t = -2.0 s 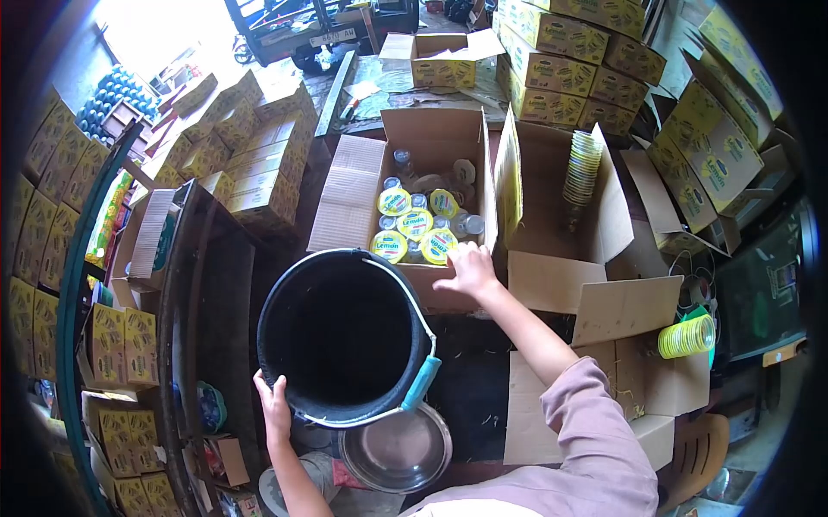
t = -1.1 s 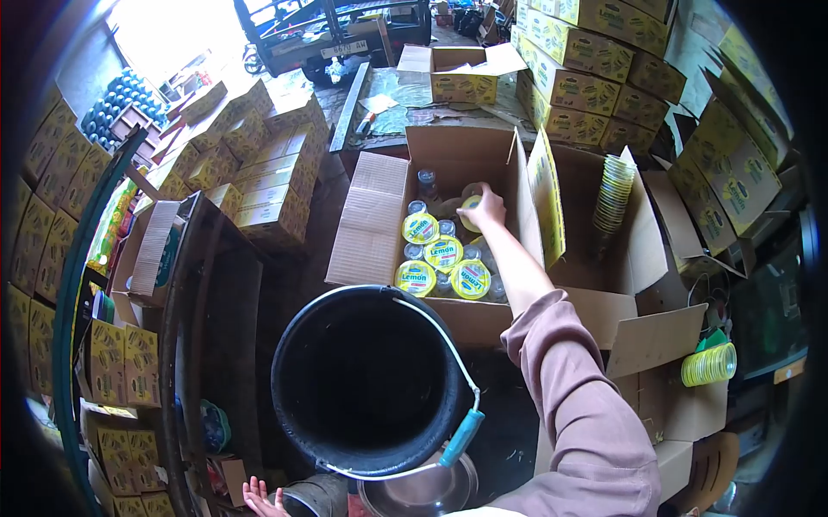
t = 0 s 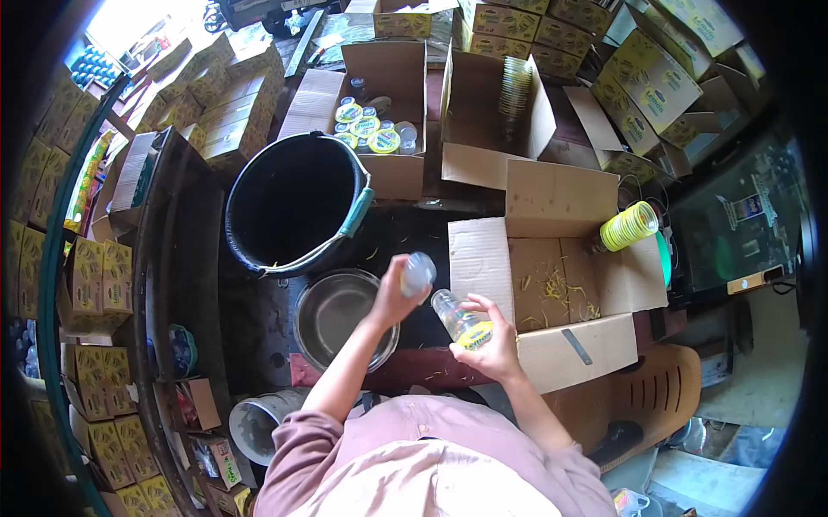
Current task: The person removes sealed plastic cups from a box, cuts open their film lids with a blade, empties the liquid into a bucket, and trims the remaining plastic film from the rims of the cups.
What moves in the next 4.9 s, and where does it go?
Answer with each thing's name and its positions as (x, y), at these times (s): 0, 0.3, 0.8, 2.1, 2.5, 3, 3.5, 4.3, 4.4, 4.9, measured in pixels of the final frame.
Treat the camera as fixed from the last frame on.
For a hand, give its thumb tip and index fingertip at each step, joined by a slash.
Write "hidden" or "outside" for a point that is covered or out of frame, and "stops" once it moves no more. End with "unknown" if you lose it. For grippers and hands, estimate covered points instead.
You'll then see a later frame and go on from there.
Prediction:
round steel bowl: (342, 319) (342, 319) (342, 319) (342, 319) (342, 319) (342, 319) (342, 319) (344, 326) (343, 327) (363, 331)
clear plastic cup with yellow film lid: (463, 323) (501, 334) (516, 308) (377, 373) (405, 347) (406, 353) (425, 370) (287, 424) (271, 420) (246, 391)
clear plastic cup with yellow film lid: (417, 273) (408, 246) hidden (407, 258) stops
flat metal blade: (576, 346) (576, 346) (576, 346) (576, 346) (576, 346) (573, 351) (564, 350) (371, 374) (357, 372) (380, 364)
open brown cardboard box: (556, 275) (556, 275) (556, 275) (534, 273) stops
left hand: (429, 289)/(416, 265) (423, 256)/(406, 236) (443, 272)/(423, 241) (400, 384)/(385, 362) (399, 348)/(363, 328) (399, 349)/(400, 333) (420, 363)/(401, 347) (268, 423)/(271, 407) (253, 419)/(254, 402) (234, 415)/(237, 372)
right hand: (454, 347)/(473, 297) (502, 353)/(516, 318) (495, 345)/(531, 318) (464, 302)/(479, 293) (573, 329)/(578, 320) (561, 348)/(569, 344) (555, 351)/(563, 347) (383, 363)/(383, 360) (377, 357)/(377, 353) (410, 347)/(413, 343)

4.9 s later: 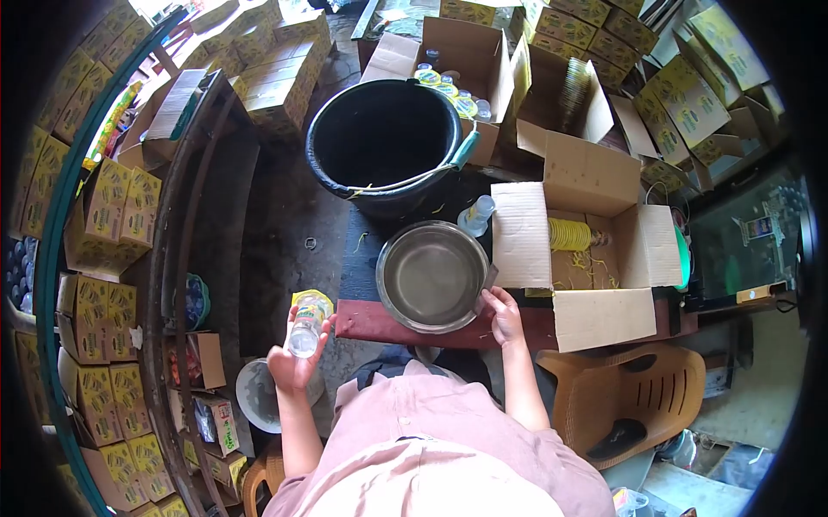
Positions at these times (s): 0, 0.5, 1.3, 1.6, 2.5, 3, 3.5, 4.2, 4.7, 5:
black bucket with teal handle grip: (384, 143) (384, 143) (383, 146) (388, 167) (390, 175) stops
round steel bowl: (433, 277) (460, 282) stops
clear plastic cup with yellow film lid: (307, 323) (322, 325) (305, 341) (295, 321) (379, 274) (303, 227) (377, 177) (367, 165) stops
flat metal blade: (486, 288) (508, 288) (382, 201) (407, 227) (469, 205) (503, 193) (430, 165) (378, 151) (373, 153) (375, 163)
left hand: (288, 351)/(295, 302) (348, 353)/(312, 308) (276, 353)/(293, 327) (283, 336)/(280, 311) (397, 303)/(392, 263) (329, 248)/(321, 216) (407, 194)/(376, 152) (392, 173)/(361, 142) stops
right hand: (484, 293)/(486, 290) (507, 296)/(509, 291) (383, 206)/(383, 202) (405, 235)/(405, 229) (479, 262)/(466, 255) (502, 201)/(506, 194) (447, 176)/(434, 149) (392, 167)/(381, 147) (386, 168)/(376, 148) (384, 169)/(376, 155)

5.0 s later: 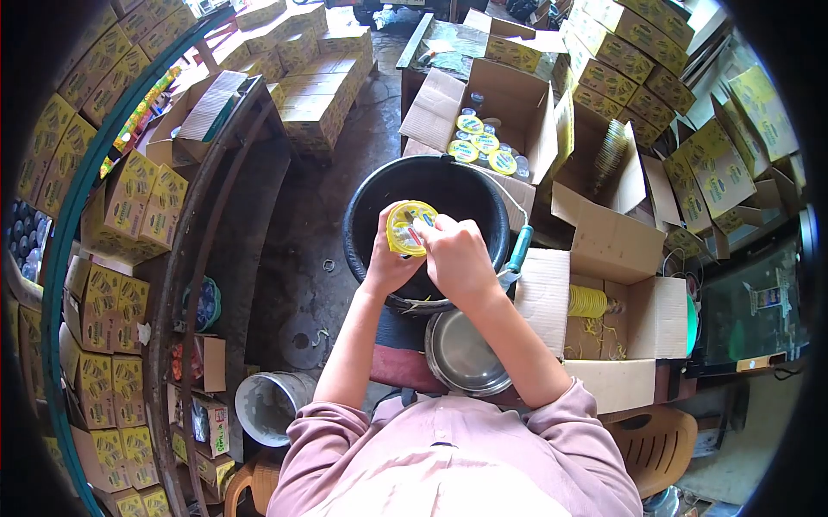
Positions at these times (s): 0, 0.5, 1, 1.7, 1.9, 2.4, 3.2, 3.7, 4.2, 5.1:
clear plastic cup with yellow film lid: (411, 229) (416, 235) (426, 241) (429, 243) (432, 246) (432, 241) (388, 229) (396, 221) (380, 240) (404, 265)
flat metal blade: (418, 233) (439, 232) (437, 235) (439, 239) (442, 241) (510, 243) (586, 352) (597, 364) (595, 362) (610, 365)
left hand: (432, 248)/(408, 206) (432, 255)/(416, 212) (436, 266)/(429, 218) (439, 268)/(433, 219) (442, 270)/(437, 223) (435, 261)/(433, 220) (397, 257)/(397, 240) (401, 252)/(401, 225) (391, 265)/(399, 218) (420, 287)/(409, 278)
right hand: (427, 244)/(421, 227) (462, 245)/(441, 223) (458, 241)/(435, 239) (465, 243)/(441, 247) (465, 245)/(442, 251) (534, 252)/(514, 239) (585, 365)/(596, 352) (596, 377)/(608, 363) (593, 376)/(604, 364) (608, 377)/(619, 365)

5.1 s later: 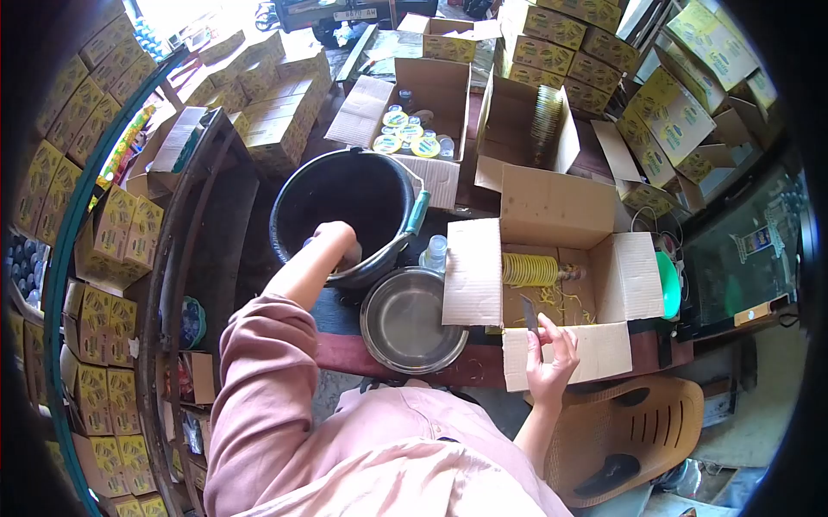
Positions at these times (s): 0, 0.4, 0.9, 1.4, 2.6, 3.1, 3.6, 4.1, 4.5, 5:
clear plastic cup with yellow film lid: (331, 252) (341, 232) (334, 256) (333, 240) (371, 288) (384, 315) (394, 318) (405, 335) (417, 294) (406, 293)
flat metal blade: (532, 319) (507, 304) (502, 307) (508, 306) (414, 286) (415, 285) (417, 289) (423, 286) (438, 263) (432, 265)
left hand: (345, 270)/(339, 265) (341, 258)/(330, 215) (339, 265)/(329, 256) (338, 261)/(322, 246) (380, 319)/(354, 272) (397, 342)/(359, 283) (409, 351)/(379, 290) (393, 388)/(419, 328) (406, 333)/(409, 270) (420, 320)/(397, 274)
right hand: (533, 334)/(541, 317) (512, 321)/(517, 305) (508, 323)/(523, 299) (506, 325)/(525, 303) (441, 293)/(432, 289) (421, 298)/(415, 294) (425, 306)/(417, 298) (421, 314)/(413, 293) (445, 281)/(443, 251) (433, 282)/(419, 253)

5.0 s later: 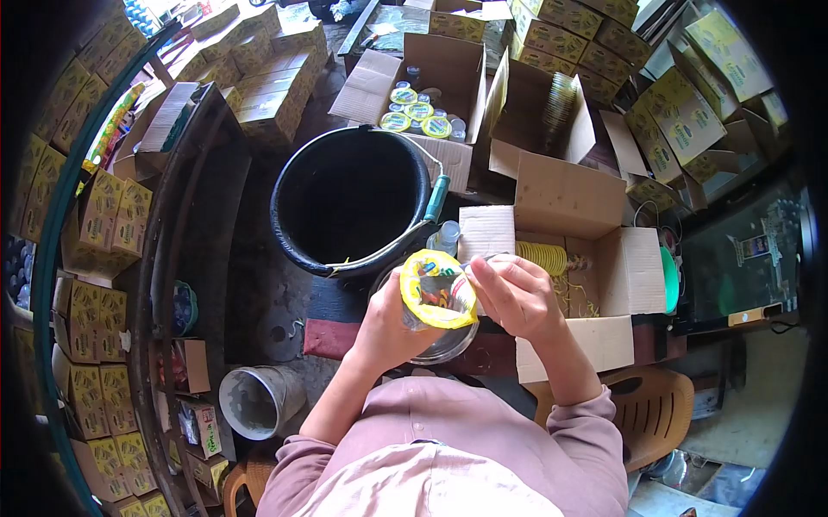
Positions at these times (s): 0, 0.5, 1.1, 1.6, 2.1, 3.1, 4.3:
clear plastic cup with yellow film lid: (436, 292) (533, 324) (613, 347) (616, 335) (610, 318) (607, 316) (619, 336)
flat metal blade: (476, 268) (581, 300) (648, 322) (653, 318) (650, 319) (644, 320) (651, 323)
left hand: (450, 320)/(427, 272) (528, 363)/(539, 319) (607, 385)/(616, 355) (606, 375)/(620, 346) (602, 336)/(608, 299) (603, 343)/(611, 303) (620, 359)/(622, 316)
right hand: (471, 283)/(467, 257) (566, 319)/(580, 301) (636, 336)/(652, 326) (642, 328)/(663, 313) (641, 323)/(664, 303) (639, 328)/(655, 315) (653, 334)/(655, 337)

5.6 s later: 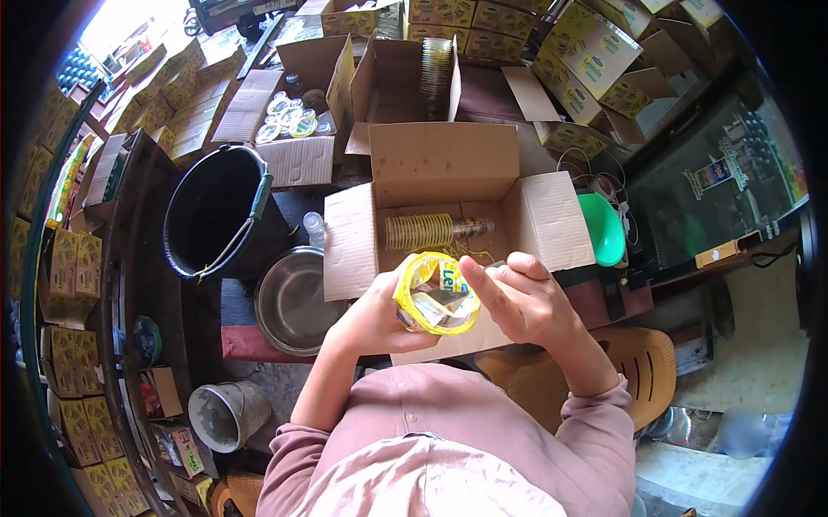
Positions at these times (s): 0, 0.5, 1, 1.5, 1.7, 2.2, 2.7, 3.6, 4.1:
clear plastic cup with yellow film lid: (435, 295) (430, 300) (429, 309) (426, 312) (426, 300) (437, 257) (441, 257) (439, 267) (435, 263)
flat metal blade: (490, 269) (481, 270) (473, 269) (472, 262) (474, 253) hidden hidden (480, 246) hidden
left hand: (436, 334)/(439, 276) (431, 341)/(442, 301) (418, 352)/(444, 321) (398, 355)/(445, 327) (388, 336)/(448, 326) (456, 282)/(432, 229) (442, 293)/(444, 245) (431, 309)/(450, 272) (428, 308)/(444, 274)
right hand: (484, 282)/(464, 258) (469, 291)/(451, 267) (463, 288)/(446, 265) (466, 276)/(450, 259) (463, 277)/(454, 247) (474, 250)/(466, 214) (478, 247)/(470, 223) (472, 264)/(461, 242) (468, 264)/(455, 235)

